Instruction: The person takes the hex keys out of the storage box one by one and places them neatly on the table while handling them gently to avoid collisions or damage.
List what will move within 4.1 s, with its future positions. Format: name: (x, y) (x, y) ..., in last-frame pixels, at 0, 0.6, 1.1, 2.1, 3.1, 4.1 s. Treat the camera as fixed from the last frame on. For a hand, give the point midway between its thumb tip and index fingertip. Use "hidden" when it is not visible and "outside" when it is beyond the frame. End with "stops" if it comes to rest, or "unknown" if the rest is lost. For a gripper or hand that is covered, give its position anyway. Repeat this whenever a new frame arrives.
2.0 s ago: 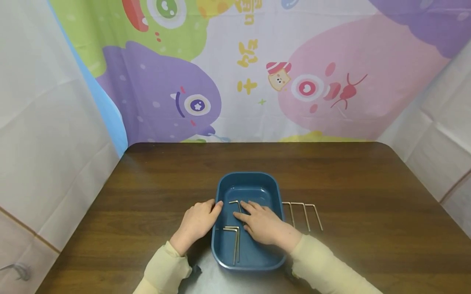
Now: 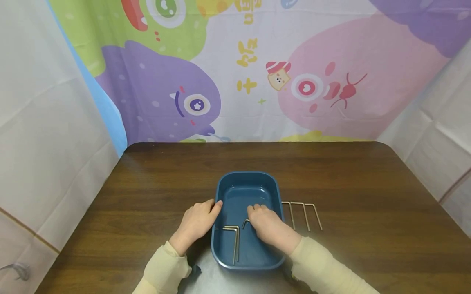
small metal hex key: (249, 220) (249, 221) (250, 216) (276, 194) (305, 191) (327, 214)
right hand: (252, 215) (253, 219) (253, 215) (274, 197) (302, 191) (325, 210)

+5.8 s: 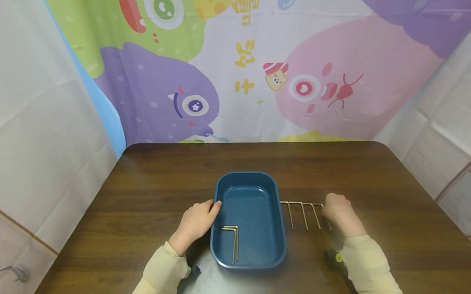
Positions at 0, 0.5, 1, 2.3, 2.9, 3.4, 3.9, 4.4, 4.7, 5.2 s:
metal hex key: (238, 236) (238, 236) (238, 236) (227, 227) (233, 230) (233, 235) (234, 235) (242, 227) (249, 220) (263, 209)
metal hex key: (235, 240) (235, 240) (235, 240) (235, 240) (232, 235) (233, 240) (235, 240) (244, 239) stops
right hand: (321, 209) (293, 188) (265, 194) (229, 234) (237, 234) (240, 232) (242, 231) (247, 225) (251, 220) (259, 207)

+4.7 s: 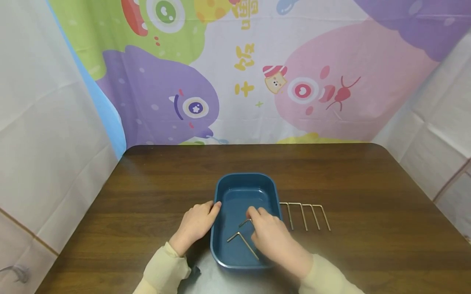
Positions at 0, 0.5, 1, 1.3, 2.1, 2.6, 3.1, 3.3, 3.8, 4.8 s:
metal hex key: (249, 220) (262, 209) (275, 203) (287, 199) (320, 190) (331, 200) (338, 212) (339, 213) (338, 214) hidden
right hand: (251, 220) (259, 207) (272, 201) (283, 197) (314, 188) (326, 200) (335, 202) (335, 205) (332, 208) (321, 194)

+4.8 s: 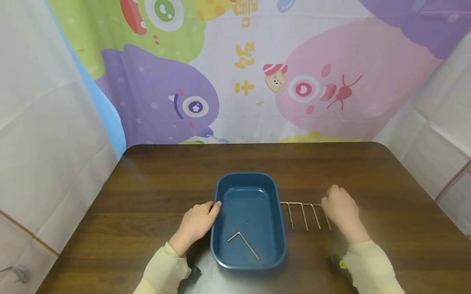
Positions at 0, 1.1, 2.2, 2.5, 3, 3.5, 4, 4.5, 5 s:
metal hex key: (244, 239) (244, 239) (244, 239) (248, 238) (246, 232) (247, 233) (246, 222) (262, 209) (274, 197)
right hand: (322, 194) (262, 200) (243, 231) (245, 230) (247, 230) (248, 228) (248, 222) (258, 207) (269, 197)

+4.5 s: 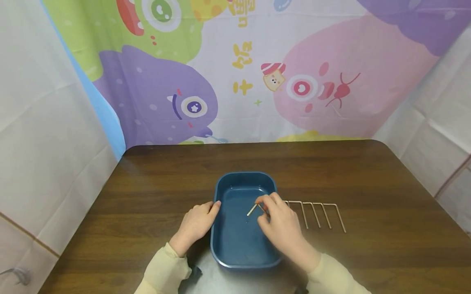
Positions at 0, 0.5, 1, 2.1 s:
metal hex key: (261, 208) (273, 196) (280, 193) (316, 189)
right hand: (257, 206) (268, 196) (277, 192) (308, 186)

